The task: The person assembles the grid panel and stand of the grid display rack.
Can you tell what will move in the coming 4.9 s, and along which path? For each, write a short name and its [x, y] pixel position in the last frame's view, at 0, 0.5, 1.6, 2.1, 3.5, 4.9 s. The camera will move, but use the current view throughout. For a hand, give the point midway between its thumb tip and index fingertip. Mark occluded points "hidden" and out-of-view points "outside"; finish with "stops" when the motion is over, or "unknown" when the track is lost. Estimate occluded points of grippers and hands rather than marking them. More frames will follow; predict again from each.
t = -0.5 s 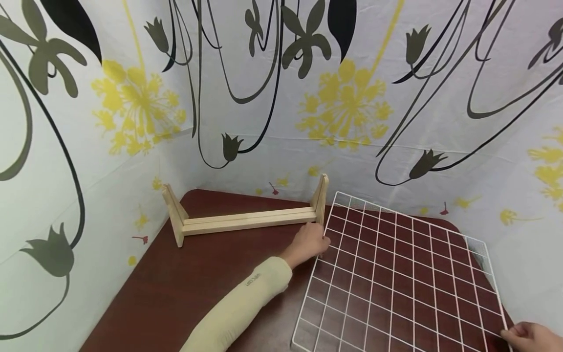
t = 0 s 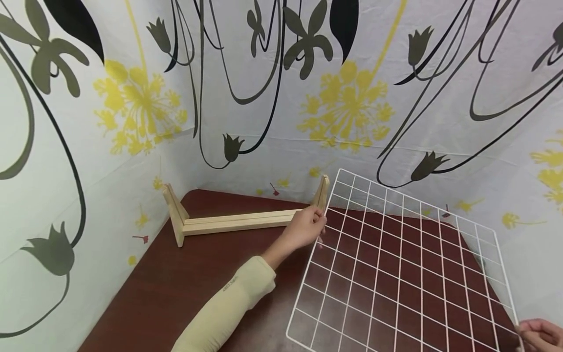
white wire grid panel: [409, 262] [393, 242] [350, 219] [342, 205] [349, 203] [358, 203]
left hand: [331, 220] [311, 200] [250, 186] [236, 188] [233, 183] [239, 185]

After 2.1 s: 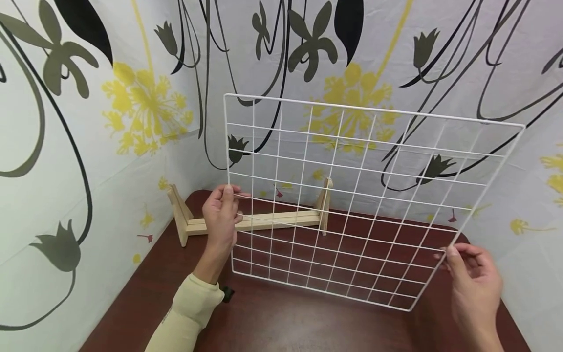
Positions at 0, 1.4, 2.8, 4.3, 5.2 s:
white wire grid panel: [345, 207] [352, 206] [361, 206] [361, 210] [364, 212]
left hand: [239, 188] [236, 184] [242, 186] [201, 186] [175, 194]
right hand: [457, 247] [404, 275] [332, 194] [339, 201] [343, 206]

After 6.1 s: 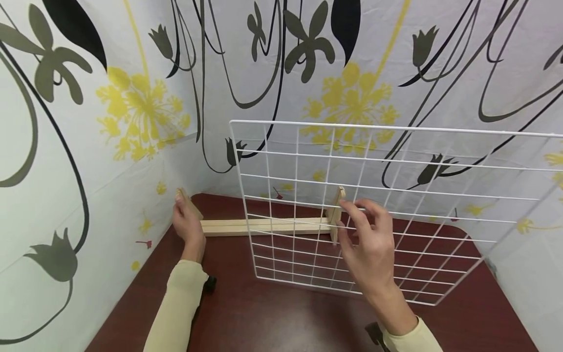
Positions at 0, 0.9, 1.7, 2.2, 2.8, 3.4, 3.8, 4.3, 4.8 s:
white wire grid panel: [368, 217] [378, 219] [383, 219] [387, 220] [386, 203] [389, 158] [382, 129] [376, 119] [365, 105]
wooden rack stand: [266, 227] [306, 234] [313, 235] [313, 235] [318, 237] stops
left hand: [187, 196] [232, 192] [241, 193] [242, 194] stops
right hand: [347, 212] [356, 212] [364, 210] [367, 209] [366, 197] [369, 155] [365, 130] [359, 119] [349, 103]

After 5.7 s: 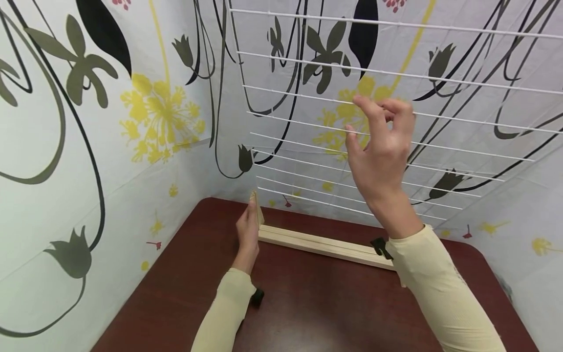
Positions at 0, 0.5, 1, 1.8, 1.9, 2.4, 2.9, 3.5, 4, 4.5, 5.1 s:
white wire grid panel: [376, 110] [372, 110] [370, 112] [360, 118] [357, 118] [355, 120] [358, 128] [353, 136] stops
left hand: [257, 201] [257, 201] [257, 201] [258, 201] [258, 201] [258, 201] [257, 202] [257, 202] [258, 201] [256, 166] [261, 149]
right hand: [359, 111] [356, 111] [355, 114] [348, 118] [345, 118] [344, 119] [346, 126] [341, 134] [339, 135] [339, 137] [347, 145]

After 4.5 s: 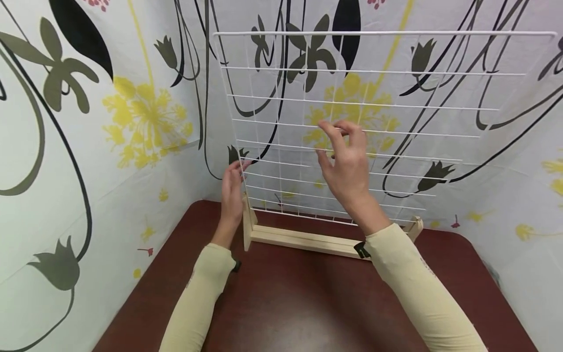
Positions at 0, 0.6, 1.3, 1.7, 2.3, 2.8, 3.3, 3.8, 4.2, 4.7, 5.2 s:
white wire grid panel: [338, 134] [338, 135] [338, 134] [335, 151] [335, 156] [334, 166] [333, 169] [333, 173] [333, 176] stops
left hand: [245, 166] [250, 149] [251, 147] [254, 152] [254, 156] [254, 165] [255, 169] [257, 171] [257, 175] stops
right hand: [325, 135] [334, 143] [491, 143] [458, 154] [451, 162] [445, 167] [440, 170] [435, 175] [434, 177] [431, 176] [429, 175]

